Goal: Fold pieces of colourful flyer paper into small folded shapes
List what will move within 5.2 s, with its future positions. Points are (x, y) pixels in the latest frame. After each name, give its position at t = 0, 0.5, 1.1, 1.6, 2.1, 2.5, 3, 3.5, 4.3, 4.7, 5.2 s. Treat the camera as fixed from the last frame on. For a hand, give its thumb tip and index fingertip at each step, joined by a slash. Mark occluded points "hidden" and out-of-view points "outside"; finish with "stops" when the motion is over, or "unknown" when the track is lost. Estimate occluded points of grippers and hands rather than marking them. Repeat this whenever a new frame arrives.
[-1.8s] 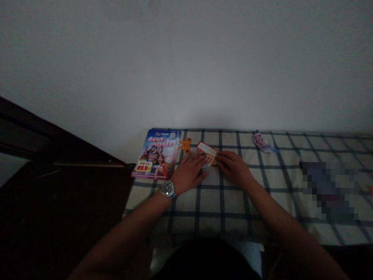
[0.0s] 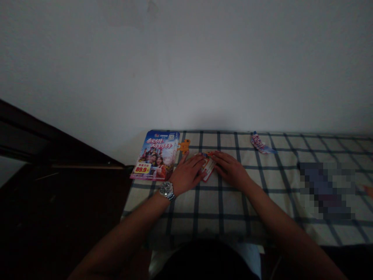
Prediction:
left hand: (206, 174)/(208, 162) (204, 171)/(205, 161) (206, 175)/(210, 163) (205, 172)/(209, 164) (206, 173)/(208, 164) (204, 168)/(207, 163) (204, 165)/(204, 161) (203, 169)/(209, 164) (205, 172)/(212, 163) (206, 173)/(211, 163) (207, 175)/(211, 165)
right hand: (216, 167)/(210, 157) (215, 169)/(210, 159) (213, 173)/(208, 163) (214, 173)/(207, 164) (213, 169)/(208, 165) (213, 168)/(209, 165) (213, 165)/(210, 161) (213, 165)/(210, 160) (212, 168)/(207, 163) stops

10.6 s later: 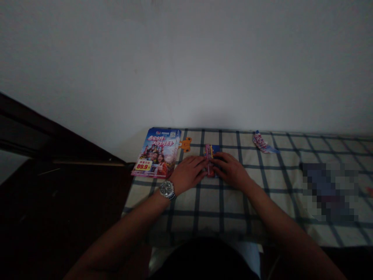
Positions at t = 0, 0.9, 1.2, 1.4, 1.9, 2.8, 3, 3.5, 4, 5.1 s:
right hand: (215, 169)/(210, 161) (214, 169)/(209, 162) (215, 168)/(210, 161) (216, 167)/(211, 161) (216, 168)/(211, 163) (217, 166)/(211, 163) (217, 166)/(211, 162) (217, 165)/(212, 163) (217, 164)/(214, 162) (214, 156)/(213, 156)

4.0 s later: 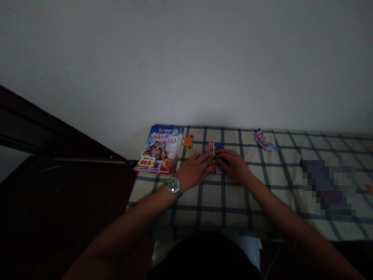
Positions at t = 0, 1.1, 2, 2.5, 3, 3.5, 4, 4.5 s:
right hand: (219, 160)/(215, 159) (216, 153)/(215, 153) (215, 142)/(215, 143) (216, 141)/(215, 143) (217, 155)/(215, 155) (216, 156)/(215, 156) (216, 164)/(215, 160) (216, 171)/(213, 159)

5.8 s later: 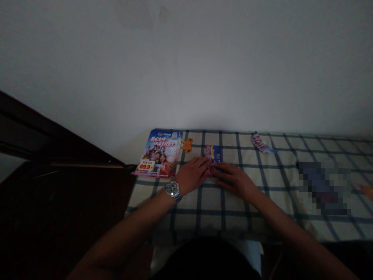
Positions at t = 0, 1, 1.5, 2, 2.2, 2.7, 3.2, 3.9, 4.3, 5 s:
right hand: (219, 183)/(213, 175) (220, 168)/(215, 157) (219, 168)/(215, 157) (219, 169)/(216, 157) (219, 168)/(216, 157) (219, 169)/(216, 157) (219, 169)/(216, 157) (219, 158)/(212, 152) stops

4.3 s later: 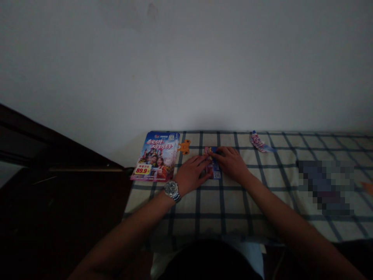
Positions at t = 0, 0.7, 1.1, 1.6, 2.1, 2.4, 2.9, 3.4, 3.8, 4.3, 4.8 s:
right hand: (218, 160)/(209, 153) (217, 160)/(208, 153) (216, 159)/(209, 153) (211, 154)/(209, 152) (213, 147)/(212, 148) (213, 145)/(213, 146) (213, 156)/(213, 153) (213, 149)/(213, 150) (213, 145)/(213, 146) (215, 155)/(214, 154) (218, 162)/(214, 158)

